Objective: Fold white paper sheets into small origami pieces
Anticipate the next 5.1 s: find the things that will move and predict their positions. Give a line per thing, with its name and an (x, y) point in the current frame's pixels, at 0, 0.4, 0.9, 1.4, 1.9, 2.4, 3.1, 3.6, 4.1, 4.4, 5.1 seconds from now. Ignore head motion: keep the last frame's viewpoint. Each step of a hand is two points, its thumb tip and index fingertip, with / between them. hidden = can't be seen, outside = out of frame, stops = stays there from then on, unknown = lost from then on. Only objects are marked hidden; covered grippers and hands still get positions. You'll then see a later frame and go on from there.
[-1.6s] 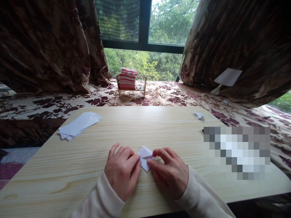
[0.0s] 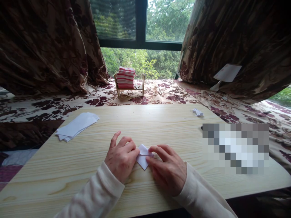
left hand: (139, 150)/(141, 154) (138, 150)/(141, 154) (137, 151)/(139, 154) (139, 162)/(143, 157) (144, 161)/(147, 149) (142, 156)/(145, 147) (143, 158)/(145, 148) (142, 160)/(143, 150) (145, 160)/(145, 149) stops
right hand: (155, 169)/(146, 160) (155, 168)/(145, 159) (152, 167)/(144, 158) (153, 167)/(145, 159) (153, 167)/(143, 156) (151, 168)/(144, 160) (152, 163)/(145, 153) (148, 156)/(146, 156) (149, 155)/(150, 155) stops

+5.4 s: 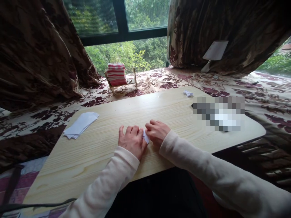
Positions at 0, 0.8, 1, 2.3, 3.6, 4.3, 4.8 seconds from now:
white origami paper sheet: (146, 136) (141, 138) (141, 137) (142, 134) (139, 133) (140, 134) (138, 136)
left hand: (145, 137)/(144, 130) (120, 136)/(122, 130) (94, 136)/(100, 132) (132, 132)/(140, 133) (133, 134)/(136, 132) (133, 136)/(135, 134) (132, 137)/(134, 134)
right hand: (147, 134)/(150, 136) (147, 133)/(148, 136) (147, 134)/(148, 137) (146, 129)/(147, 131) (140, 130)/(142, 126) (140, 131)/(143, 128) (141, 132)/(142, 129)

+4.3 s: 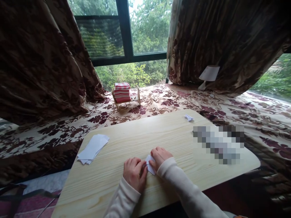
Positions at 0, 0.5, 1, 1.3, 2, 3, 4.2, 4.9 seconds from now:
white origami paper sheet: (151, 164) (150, 165) (145, 151) (143, 150) (142, 145) (142, 147) (145, 149) (142, 144)
left hand: (146, 166)/(147, 163) (145, 167)/(146, 163) (140, 147)/(142, 149) (140, 144)/(141, 148) (140, 145)/(140, 147) (140, 145)/(140, 150) (141, 146)/(142, 150) (140, 144)/(140, 149)
right hand: (151, 161)/(153, 156) (151, 161)/(152, 157) (145, 146)/(146, 147) (141, 142)/(144, 145) (142, 147)/(146, 149) (143, 145)/(148, 149) (146, 137)/(147, 145) (143, 139)/(146, 146)

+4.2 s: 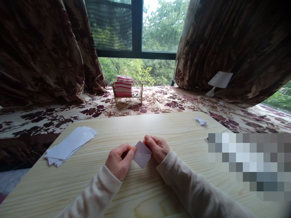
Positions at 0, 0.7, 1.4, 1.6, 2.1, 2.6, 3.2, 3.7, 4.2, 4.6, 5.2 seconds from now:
white origami paper sheet: (142, 154) (137, 147) (136, 146) (138, 147) (137, 144) (134, 148) (129, 144) (128, 143) (138, 154) (137, 161) (137, 170)
left hand: (136, 149)/(136, 156) (134, 145)/(134, 154) (133, 148)/(136, 150) (135, 149)/(138, 150) (131, 148)/(134, 139) (128, 147)/(132, 143) (127, 141)/(129, 144) (120, 142)/(115, 121) (131, 156)/(133, 137) (129, 150)/(134, 144) (130, 147)/(123, 160)
right hand: (145, 136)/(145, 149) (141, 138)/(144, 151) (142, 148)/(136, 139) (141, 147)/(137, 138) (143, 138)/(138, 141) (141, 141)/(136, 144) (141, 148)/(139, 144) (148, 150)/(142, 152) (151, 137)/(155, 139) (148, 138)/(150, 137) (140, 159)/(141, 159)

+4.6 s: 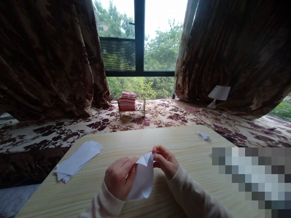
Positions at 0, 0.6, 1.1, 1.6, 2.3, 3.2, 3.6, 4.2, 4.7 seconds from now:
white origami paper sheet: (142, 177) (143, 187) (142, 187) (145, 188) (144, 189) (146, 196) (145, 198) (146, 198) (147, 203)
left hand: (135, 165)/(140, 159) (136, 162)/(130, 176) (133, 171)/(130, 178) (133, 176)/(131, 178) (135, 174)/(134, 178) (138, 179)/(138, 181) (138, 182)/(138, 187) (138, 184)/(139, 187) (138, 185)/(140, 187)
right hand: (152, 153)/(154, 153) (146, 175)/(146, 175) (151, 174)/(151, 176) (150, 173)/(152, 174) (150, 170)/(150, 171) (147, 180)/(148, 180) (144, 184)/(146, 183) (145, 184)/(149, 182) (147, 188)/(143, 185)

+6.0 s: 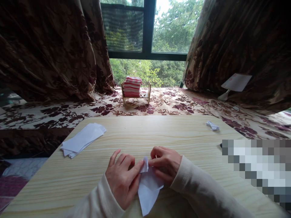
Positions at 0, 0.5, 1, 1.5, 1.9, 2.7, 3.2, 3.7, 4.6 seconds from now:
white origami paper sheet: (148, 186) (149, 185) (149, 185) (152, 181) (153, 181) (156, 182) (155, 181) (156, 186) (150, 187)
left hand: (139, 173)/(147, 162) (142, 174)/(144, 171) (140, 177)/(145, 176) (151, 190)/(153, 176) (153, 192)/(154, 174) (152, 191)/(154, 174) (152, 191)/(154, 175) (150, 194)/(154, 175) (141, 187)/(145, 178)
right hand: (156, 171)/(148, 172) (159, 168)/(144, 168) (158, 166)/(144, 167) (158, 165)/(144, 166) (155, 169)/(150, 167) (153, 164)/(144, 160) (144, 159)/(145, 163) (144, 159)/(154, 170) (149, 163)/(151, 167)

